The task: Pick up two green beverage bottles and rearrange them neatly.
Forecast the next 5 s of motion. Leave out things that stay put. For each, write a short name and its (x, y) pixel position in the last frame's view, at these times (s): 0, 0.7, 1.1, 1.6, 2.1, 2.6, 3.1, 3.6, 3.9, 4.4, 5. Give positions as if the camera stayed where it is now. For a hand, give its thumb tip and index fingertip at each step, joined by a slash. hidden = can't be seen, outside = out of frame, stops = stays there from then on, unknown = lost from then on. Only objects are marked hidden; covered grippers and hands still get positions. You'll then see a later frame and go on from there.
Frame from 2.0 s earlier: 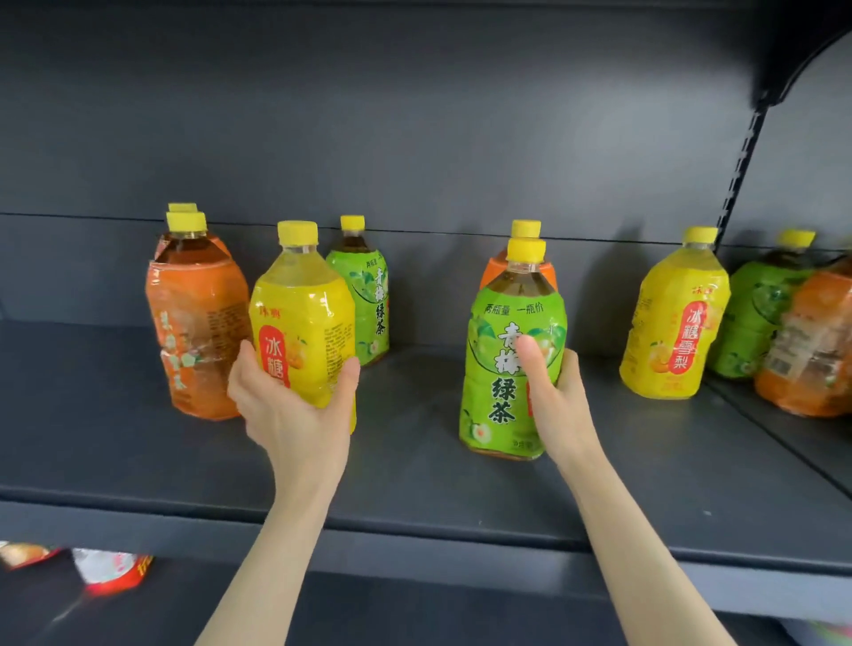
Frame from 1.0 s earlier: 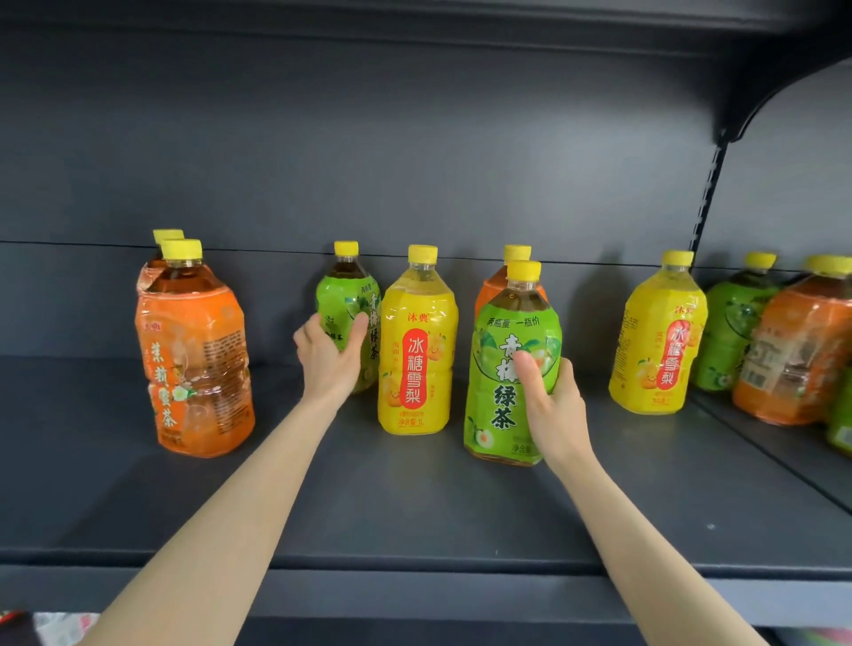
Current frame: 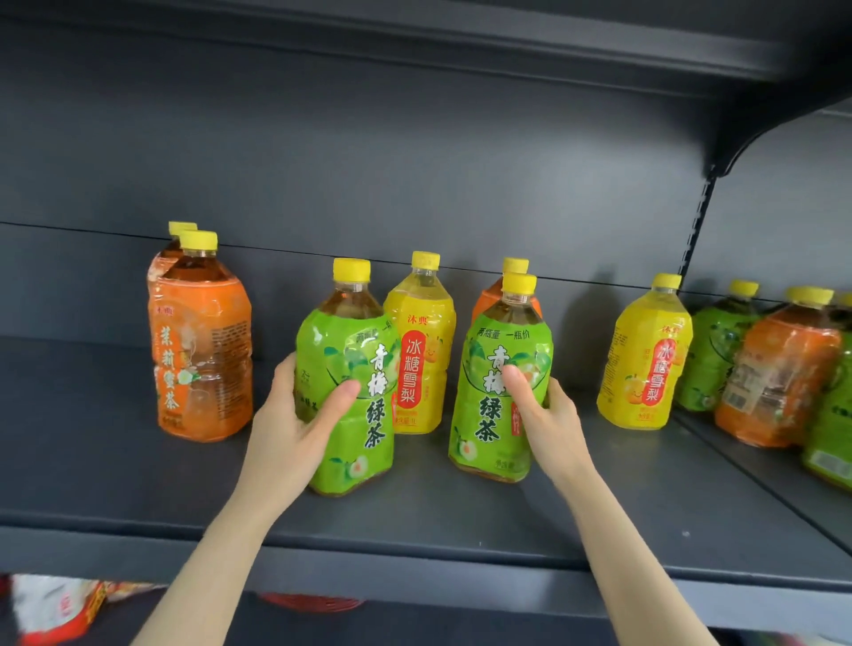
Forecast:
green plum tea bottle: (501, 390) (536, 431) (805, 540) hidden hidden outside outside outside outside outside outside
green plum tea bottle: (346, 389) (418, 418) (614, 501) outside outside outside outside outside outside outside outside
left hand: (358, 379)/(328, 345) (435, 394)/(413, 379) (661, 472)/(620, 440) unknown
right hand: (505, 372)/(504, 370) (562, 406)/(525, 399) outside/(766, 488) unknown

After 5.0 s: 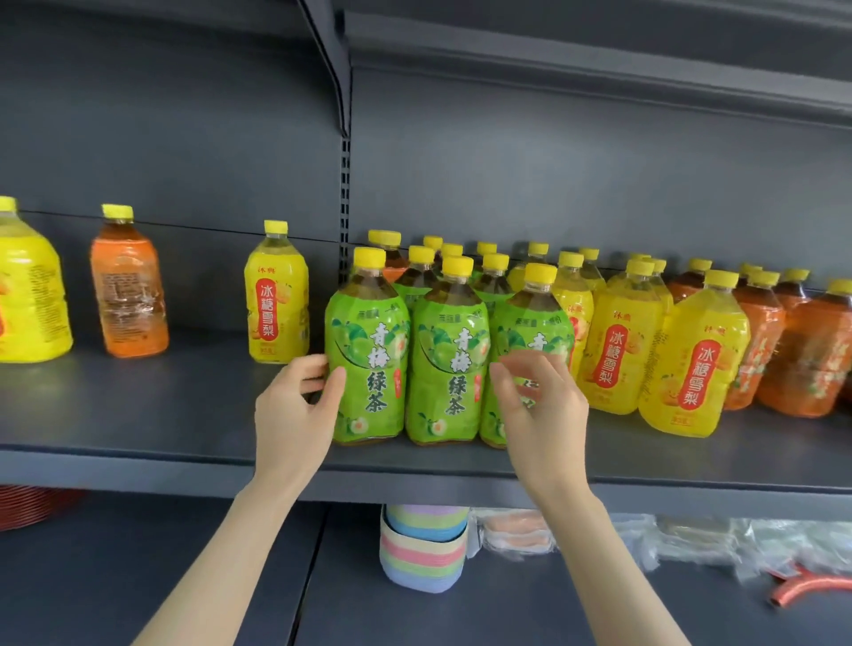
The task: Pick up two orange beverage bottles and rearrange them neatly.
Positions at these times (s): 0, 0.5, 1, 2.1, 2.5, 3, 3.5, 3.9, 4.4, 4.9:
orange honey tea bottle: (390, 264) (390, 264) (376, 295) (374, 312) (262, 320) (202, 306) (198, 306) (191, 313) (218, 382) outside
orange honey tea bottle: (129, 289) (129, 289) (129, 289) (129, 289) (129, 289) (129, 289) (120, 296) (110, 304) (57, 339) outside
left hand: (342, 369)/(335, 359) (198, 359)/(201, 361) (224, 371)/(237, 361) (217, 352)/(227, 350) (195, 347)/(217, 298) (125, 283)/(85, 258) (125, 283)/(93, 271) (106, 288)/(109, 281) (13, 313)/(102, 300) outside/(567, 551)
right hand: (497, 364)/(494, 363) (277, 336)/(266, 339) (293, 295)/(326, 279) (322, 270)/(371, 250) (192, 275)/(274, 252) (155, 290)/(212, 278) (160, 295)/(207, 289) (151, 296)/(211, 292) (178, 345)/(239, 352) outside

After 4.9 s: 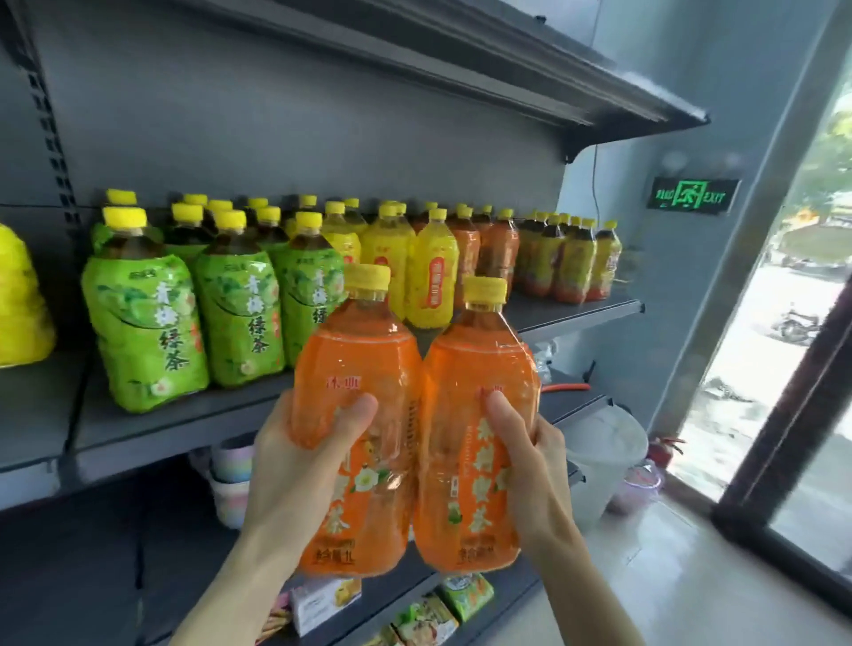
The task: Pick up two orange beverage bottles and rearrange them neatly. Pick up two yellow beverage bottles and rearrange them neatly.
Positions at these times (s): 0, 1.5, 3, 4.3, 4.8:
orange honey tea bottle: (478, 437) (541, 267) (524, 264) stops
orange honey tea bottle: (357, 434) (509, 270) (491, 260) stops
left hand: (365, 406)/(351, 375) (527, 259)/(490, 258) (534, 264)/(532, 259) outside outside
right hand: (481, 403)/(465, 414) (551, 254)/(535, 259) (546, 258)/(540, 257) outside outside

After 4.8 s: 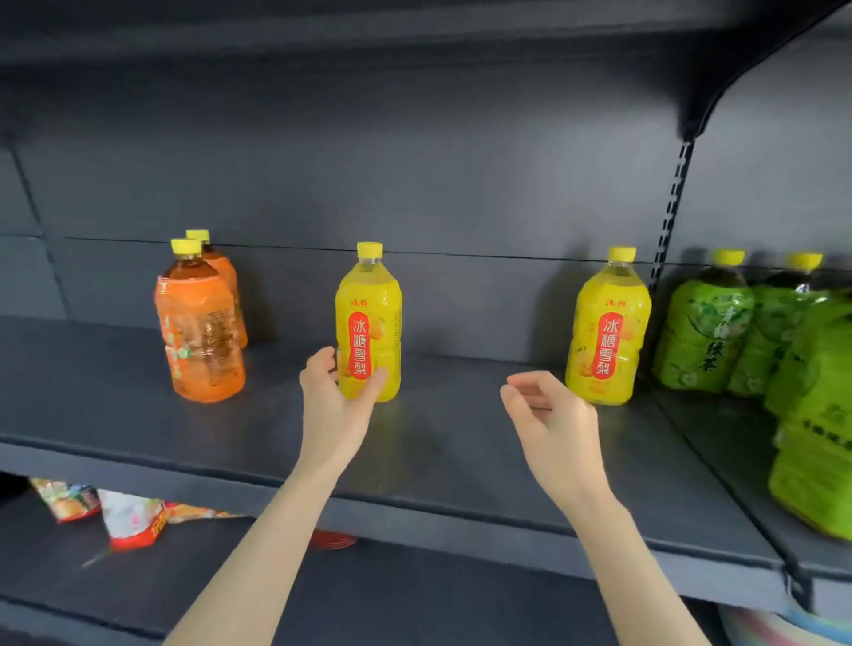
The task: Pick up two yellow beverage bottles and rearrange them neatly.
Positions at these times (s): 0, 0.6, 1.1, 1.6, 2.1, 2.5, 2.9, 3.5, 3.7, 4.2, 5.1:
yellow pear drink bottle: (369, 329) (435, 329) (473, 323) (481, 334) (507, 371) (759, 482) outside outside outside outside outside
yellow pear drink bottle: (608, 333) (608, 333) (606, 334) (579, 347) (605, 395) outside outside outside outside outside outside
left hand: (385, 368)/(346, 340) (464, 335)/(407, 321) (498, 331)/(456, 314) (506, 342)/(470, 320) (535, 375)/(497, 346) (843, 513)/(726, 419) unknown
right hand: (506, 385)/(504, 378) (560, 351)/(584, 339) (579, 332)/(630, 328) (550, 349)/(578, 332) (589, 363)/(598, 364) outside unknown

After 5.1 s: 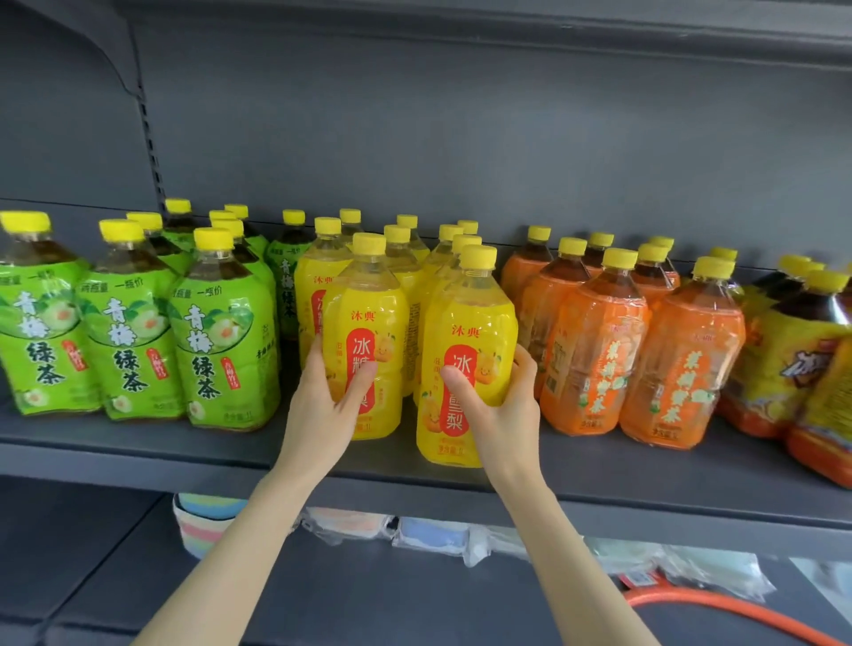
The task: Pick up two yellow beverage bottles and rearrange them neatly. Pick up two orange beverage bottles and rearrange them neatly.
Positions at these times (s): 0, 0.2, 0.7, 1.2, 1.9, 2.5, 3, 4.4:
yellow pear drink bottle: (467, 365) (446, 362) stops
left hand: (372, 363)/(332, 325) (351, 400)/(334, 374) (56, 448)/(64, 442) outside outside outside outside outside
right hand: (443, 371)/(498, 338) (450, 390)/(516, 337) (218, 411)/(220, 401) outside outside outside outside outside

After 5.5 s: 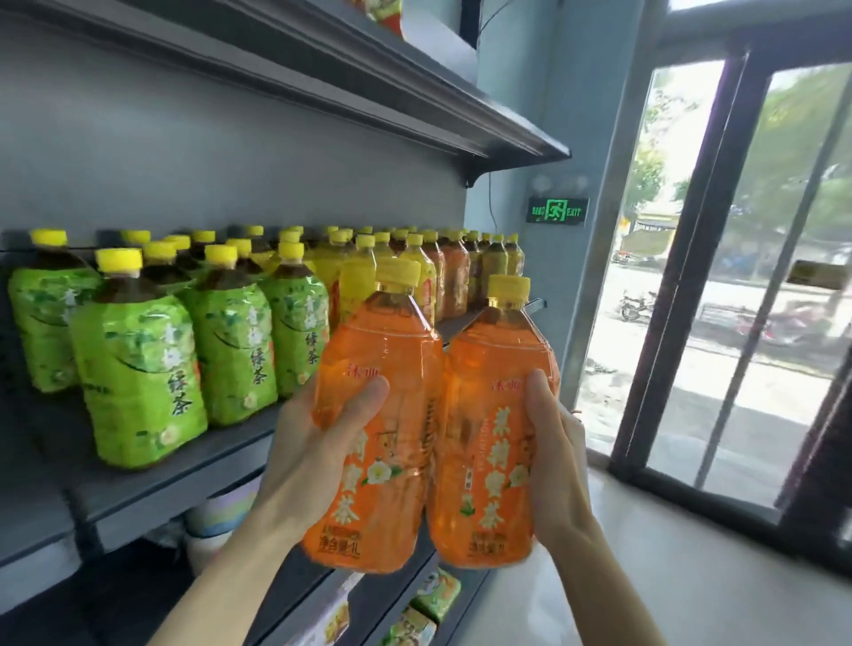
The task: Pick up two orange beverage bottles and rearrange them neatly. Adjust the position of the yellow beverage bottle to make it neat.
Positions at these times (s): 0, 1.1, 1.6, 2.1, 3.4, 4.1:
orange honey tea bottle: (494, 437) (557, 294) (502, 275) (483, 277) (475, 278) (475, 278)
orange honey tea bottle: (375, 430) (516, 299) (467, 285) (461, 283) stops
left hand: (385, 380)/(387, 374) (534, 274)/(514, 275) (488, 265)/(457, 267) (480, 268)/(451, 270) (487, 294)/(478, 289) (513, 266)/(481, 263)
right hand: (522, 377)/(481, 391) (565, 269)/(542, 291) (510, 256)/(488, 268) (494, 260)/(469, 269) (498, 275)/(493, 276) (520, 263)/(518, 254)

